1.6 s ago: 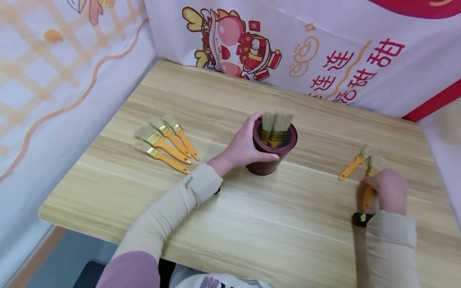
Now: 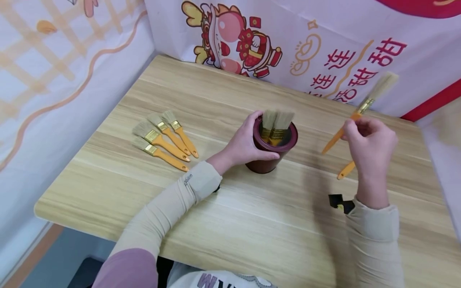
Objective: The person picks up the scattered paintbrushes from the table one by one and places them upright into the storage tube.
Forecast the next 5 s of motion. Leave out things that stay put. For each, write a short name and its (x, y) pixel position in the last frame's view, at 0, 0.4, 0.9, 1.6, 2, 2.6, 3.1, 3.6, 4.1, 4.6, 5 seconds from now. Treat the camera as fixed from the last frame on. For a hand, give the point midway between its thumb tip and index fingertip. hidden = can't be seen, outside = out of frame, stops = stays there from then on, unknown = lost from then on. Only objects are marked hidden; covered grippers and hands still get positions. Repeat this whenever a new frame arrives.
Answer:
orange-handled paintbrush: (359, 114) (340, 95) (319, 102) (278, 133) (278, 133) (278, 133) hidden hidden hidden hidden hidden
small orange-handled paintbrush: (351, 166) (351, 166) (351, 166) (351, 166) (351, 166) (351, 166) (359, 161) (363, 166) (369, 153) (379, 138) (364, 126)
right hand: (344, 121) (323, 108) (305, 113) (293, 134) (331, 138) (356, 168) (355, 165) (357, 174) (356, 159) (365, 142) (351, 131)

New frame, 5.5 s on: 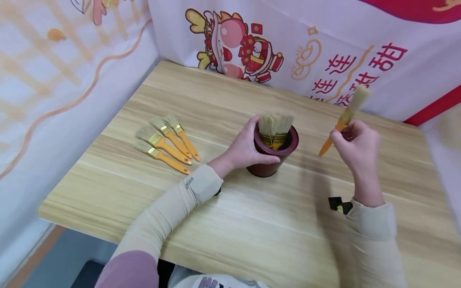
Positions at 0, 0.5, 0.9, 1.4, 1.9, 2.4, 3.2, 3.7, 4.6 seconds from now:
small orange-handled paintbrush: (342, 124) (349, 117) (329, 110) (304, 117) (284, 138) stops
left hand: (269, 137) (270, 138) (270, 137) (269, 137) (268, 137) (269, 137) (268, 137) (267, 137) (191, 126)
right hand: (333, 129) (332, 122) (313, 118) (291, 125) (298, 134) (299, 138) (291, 137) (275, 138) (271, 145)

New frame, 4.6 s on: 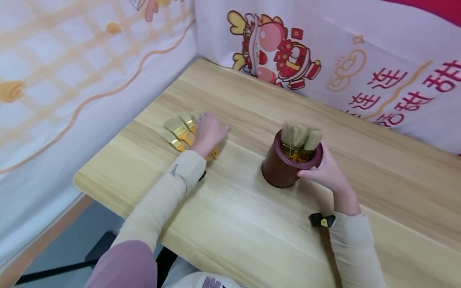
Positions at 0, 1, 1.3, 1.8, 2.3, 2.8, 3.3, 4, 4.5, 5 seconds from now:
orange-handled paintbrush: (193, 130) (209, 133) (215, 125) (232, 116) (239, 108) (256, 97) (274, 94) (294, 115) (298, 149) (298, 149)
left hand: (218, 122) (214, 130) (218, 124) (232, 120) (244, 115) (263, 104) (286, 104) (305, 122) (258, 100) (216, 125)

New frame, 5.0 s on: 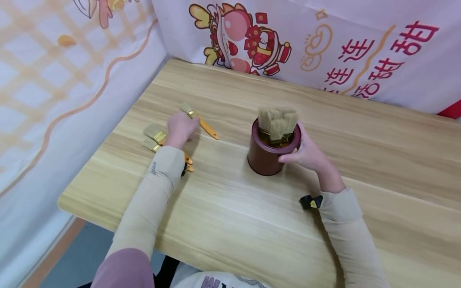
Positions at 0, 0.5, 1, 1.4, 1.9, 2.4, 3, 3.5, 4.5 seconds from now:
narrow orange-handled paintbrush: (200, 122) (199, 123) (208, 126) (214, 113) (232, 96) (238, 92) (243, 88) (261, 92) (271, 137)
left hand: (193, 125) (197, 122) (207, 128) (214, 118) (231, 107) (237, 102) (246, 99) (261, 103) (254, 123)

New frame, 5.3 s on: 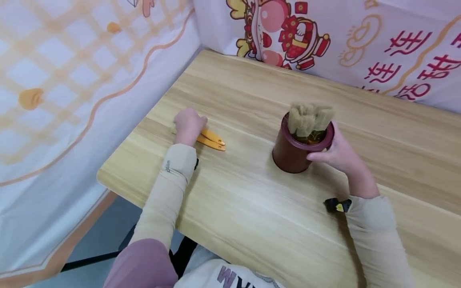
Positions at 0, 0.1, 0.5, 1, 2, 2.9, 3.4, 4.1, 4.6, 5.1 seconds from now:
wide orange-handled paintbrush: (199, 130) (200, 129) (203, 124) (204, 120) (228, 107) (260, 94) (263, 91) (269, 84) (275, 80) (298, 77)
left hand: (199, 122) (198, 124) (201, 126) (204, 121) (225, 115) (257, 105) (261, 102) (270, 98) (278, 94) (303, 91)

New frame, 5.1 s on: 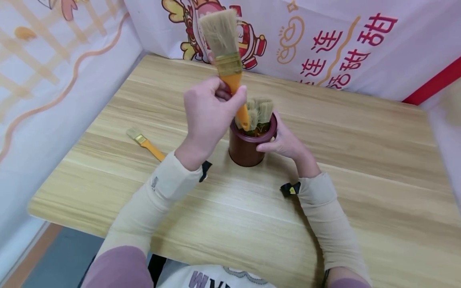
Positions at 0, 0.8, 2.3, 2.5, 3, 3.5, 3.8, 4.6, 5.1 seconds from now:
wide orange-handled paintbrush: (232, 78) (276, 96) (270, 117) stops
slim orange-handled paintbrush: (147, 145) (147, 145) (147, 147) (146, 146) (155, 141) (164, 136) (166, 129) (166, 98) (162, 98)
left hand: (237, 92) (270, 105) (147, 143) (147, 146) (151, 144) (161, 140) (163, 132) (166, 104) (164, 104)

